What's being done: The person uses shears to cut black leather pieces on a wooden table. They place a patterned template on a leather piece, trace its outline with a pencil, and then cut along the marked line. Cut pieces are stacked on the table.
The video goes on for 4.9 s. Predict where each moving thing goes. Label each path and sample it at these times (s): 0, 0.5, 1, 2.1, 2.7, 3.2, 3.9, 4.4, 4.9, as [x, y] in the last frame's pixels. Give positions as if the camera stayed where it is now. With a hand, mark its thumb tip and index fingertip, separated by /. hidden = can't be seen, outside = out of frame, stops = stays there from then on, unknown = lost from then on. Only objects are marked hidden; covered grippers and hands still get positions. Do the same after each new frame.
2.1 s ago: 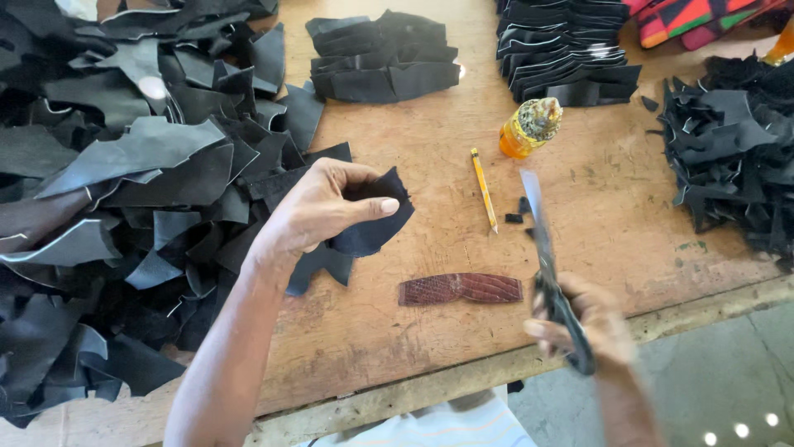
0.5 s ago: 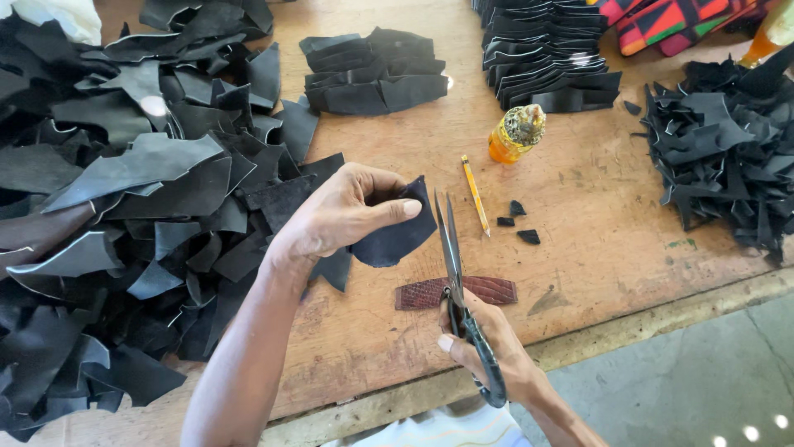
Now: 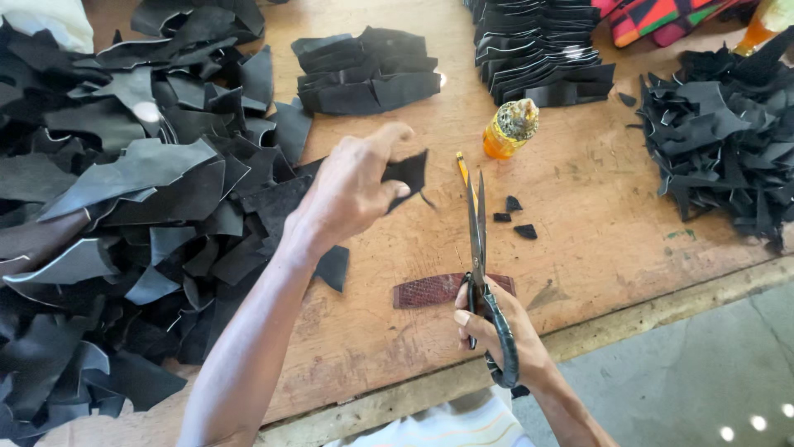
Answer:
black-handled shears: [480, 279] [461, 291] [458, 292] [458, 286] [478, 273] [578, 239] [573, 248] stops
rounded black leather piece: [402, 180] [404, 227] [399, 231] [413, 237] [416, 237] [394, 271] [370, 259] stops
small black leather offcuts: [514, 217] [514, 217] [514, 217] [514, 217] [514, 217] [514, 217] [512, 225] [537, 330] [532, 338]
left hand: [409, 186]/[411, 135] [430, 209]/[433, 205] [426, 211]/[432, 205] [437, 211]/[442, 206] [438, 213]/[442, 207] [425, 231]/[410, 229] [448, 177]/[447, 168] [553, 407]/[573, 384] [322, 279]/[305, 238]
right hand: [457, 314]/[462, 306] [444, 333]/[452, 319] [444, 329]/[450, 324] [439, 318]/[448, 313] [460, 300]/[461, 304] [552, 268]/[594, 265] [511, 228]/[511, 218] [540, 320]/[534, 307] [487, 327]/[475, 288]

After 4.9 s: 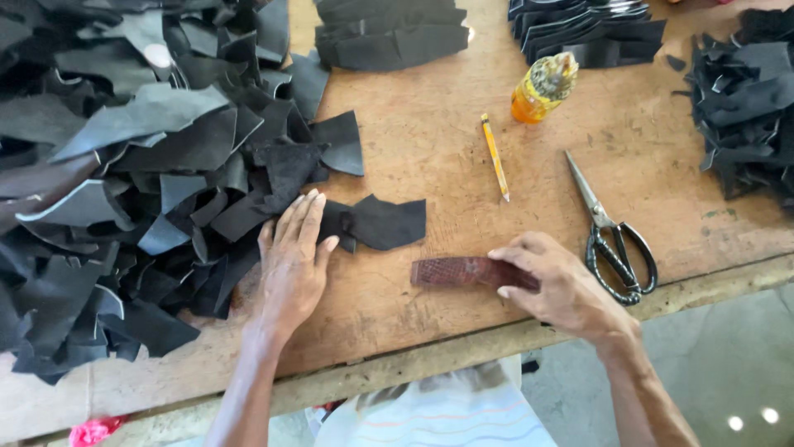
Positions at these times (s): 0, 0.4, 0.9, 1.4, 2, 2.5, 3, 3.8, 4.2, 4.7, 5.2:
brown patterned template: [473, 272] [458, 245] [439, 237] [432, 274] [440, 238] [438, 233] [432, 232] [424, 230] stops
rounded black leather piece: [385, 223] [391, 233] [389, 238] [398, 236] [406, 235] [406, 234] [401, 233] stops
left hand: [334, 238]/[318, 194] [375, 246]/[368, 217] [367, 253]/[362, 224] [373, 242]/[373, 213] [372, 237]/[369, 219] [371, 234]/[367, 217] [358, 229]/[358, 220] [367, 226]/[358, 218] stops
right hand: [504, 295]/[494, 255] [486, 270]/[479, 231] [462, 276]/[468, 235] [460, 270]/[419, 250] [460, 258]/[460, 220] [457, 257]/[448, 220] [453, 255]/[441, 221] [438, 253]/[432, 210] [422, 252]/[416, 217] [421, 252]/[416, 217] [433, 217]/[427, 206]

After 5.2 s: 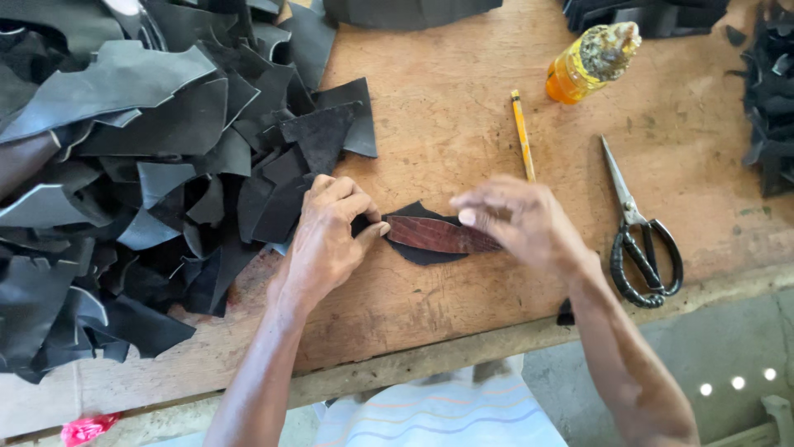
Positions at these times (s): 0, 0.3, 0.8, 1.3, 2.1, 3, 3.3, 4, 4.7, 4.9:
brown patterned template: [449, 236] [456, 238] [460, 235] [460, 237] [461, 235] [462, 242] [458, 241] [488, 234] [470, 241] [474, 238]
rounded black leather piece: [421, 236] [425, 239] [429, 239] [427, 240] [420, 222] [423, 229] [418, 225] [393, 239] [429, 236] [434, 232]
triangular black leather piece: [318, 137] [318, 137] [318, 137] [318, 137] [318, 137] [318, 137] [318, 137] [312, 140] [541, 180] [579, 221]
left hand: [386, 232]/[376, 222] [389, 233]/[379, 220] [392, 233]/[381, 221] [392, 234]/[381, 222] [435, 288]/[444, 250] [459, 297]/[457, 251] [461, 293]/[456, 250] [450, 293]/[447, 250] [454, 257]/[456, 250] [455, 257]/[462, 228]
right hand: [463, 221]/[454, 206] [442, 229]/[444, 205] [442, 225]/[443, 209] [444, 226]/[442, 210] [446, 224]/[446, 206] [503, 262]/[509, 212] [487, 257]/[493, 226] [312, 197]/[306, 121] [569, 182]/[571, 160] [608, 218]/[619, 190]

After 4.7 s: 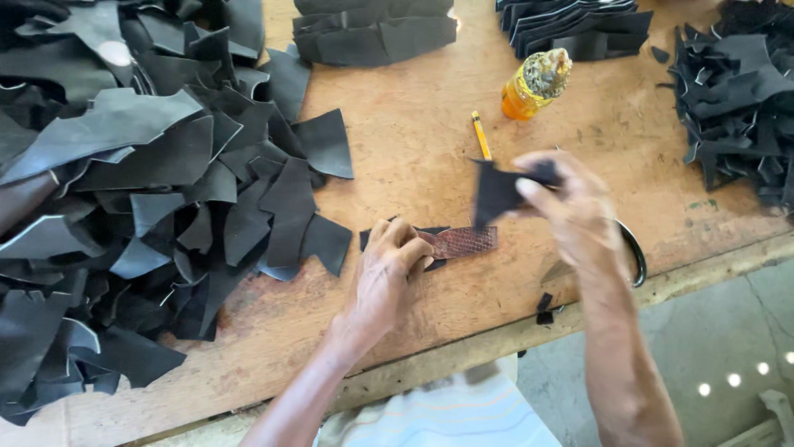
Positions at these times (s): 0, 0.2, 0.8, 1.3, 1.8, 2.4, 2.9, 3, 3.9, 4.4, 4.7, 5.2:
brown patterned template: [440, 243] [445, 241] [438, 242] [486, 235] [429, 245] [434, 244] [443, 240] [444, 239] [447, 241] stops
rounded black leather piece: [403, 242] [408, 238] [405, 240] [386, 242] [368, 244] [390, 239] [401, 238] [402, 235] [399, 228] stops
triangular black leather piece: [506, 189] [546, 224] [533, 225] [365, 76] stops
notched black leather piece: [320, 243] [320, 243] [320, 243] [320, 243] [329, 207] [497, 190] [513, 228] [511, 227] [479, 243] [476, 241] [473, 239] [468, 236]
left hand: [428, 259]/[429, 253] [430, 260]/[433, 232] [436, 274]/[434, 223] [430, 274]/[420, 236] [426, 274]/[417, 224] [431, 275]/[427, 230] [437, 271]/[432, 225] [439, 271]/[435, 224] [440, 271]/[443, 234] [441, 267]/[445, 223] [443, 270]/[445, 221] [439, 272]/[451, 236]
right hand: [524, 185]/[523, 165] [563, 215]/[570, 190] [555, 210]/[559, 184] [349, 233]/[354, 203] [347, 206]/[327, 178] [514, 184]/[505, 151] [514, 227]/[520, 173] [517, 260]/[530, 206] [495, 277]/[518, 215] [498, 267]/[520, 206] stops

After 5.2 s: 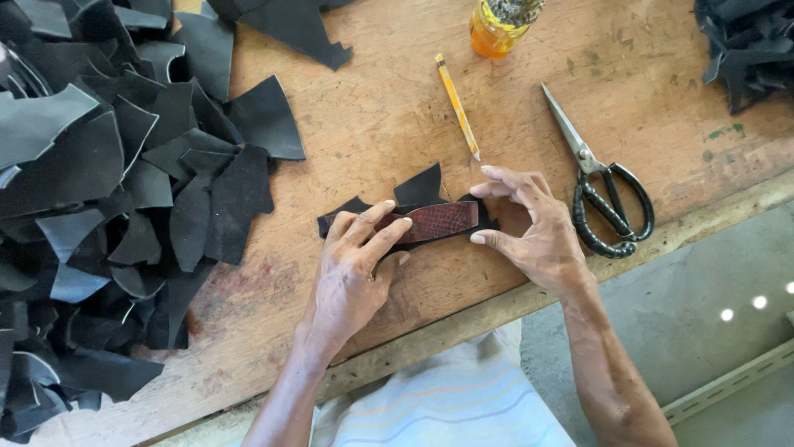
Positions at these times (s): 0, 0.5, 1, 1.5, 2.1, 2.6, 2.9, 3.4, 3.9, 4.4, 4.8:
left hand: [400, 260]/[407, 220] [402, 258]/[400, 211] [400, 256]/[402, 214] [389, 260]/[421, 216] [389, 260]/[425, 218] [376, 259]/[423, 217] [388, 251]/[418, 214] [379, 260]/[421, 224] [382, 262]/[424, 219] stops

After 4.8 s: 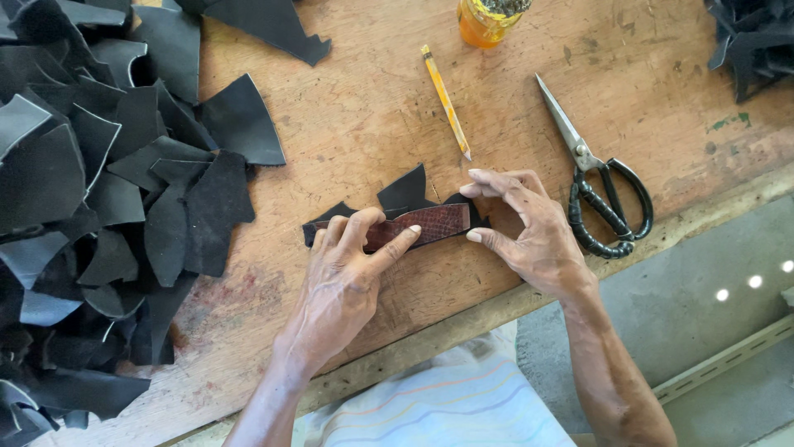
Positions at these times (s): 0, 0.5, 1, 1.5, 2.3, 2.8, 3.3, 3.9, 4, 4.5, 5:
brown patterned template: [393, 228] [394, 228] [394, 224] [391, 222] [391, 231] [392, 230] [389, 231] [375, 243] [373, 246] [340, 251] [336, 256]
yellow pencil: [447, 103] [447, 103] [447, 103] [447, 103] [447, 103] [447, 103] [447, 103] [432, 95] [430, 93] [289, 180] [294, 214]
rounded black leather piece: [339, 219] [340, 218] [340, 213] [338, 211] [336, 222] [338, 221] [340, 223] [327, 237] [323, 237] [299, 251] [287, 246]
notched black leather piece: [426, 206] [426, 206] [424, 199] [418, 195] [422, 208] [423, 207] [416, 205] [395, 209] stops
left hand: [363, 274]/[415, 233] [363, 273]/[416, 230] [367, 272]/[416, 225] [366, 272]/[411, 222] [360, 283]/[411, 232] [362, 283]/[413, 232] [383, 295]/[412, 232] [410, 294]/[396, 244] [408, 292]/[392, 244] [401, 297]/[393, 260] [388, 298]/[395, 264]
right hand: [467, 239]/[474, 167] [468, 238]/[473, 168] [479, 219]/[484, 174] [465, 240]/[440, 207] [473, 243]/[463, 188] [470, 241]/[463, 189] [464, 244]/[441, 219] [426, 145]/[429, 112] [416, 173]/[426, 151] [247, 248]/[250, 230] [257, 272]/[244, 261]

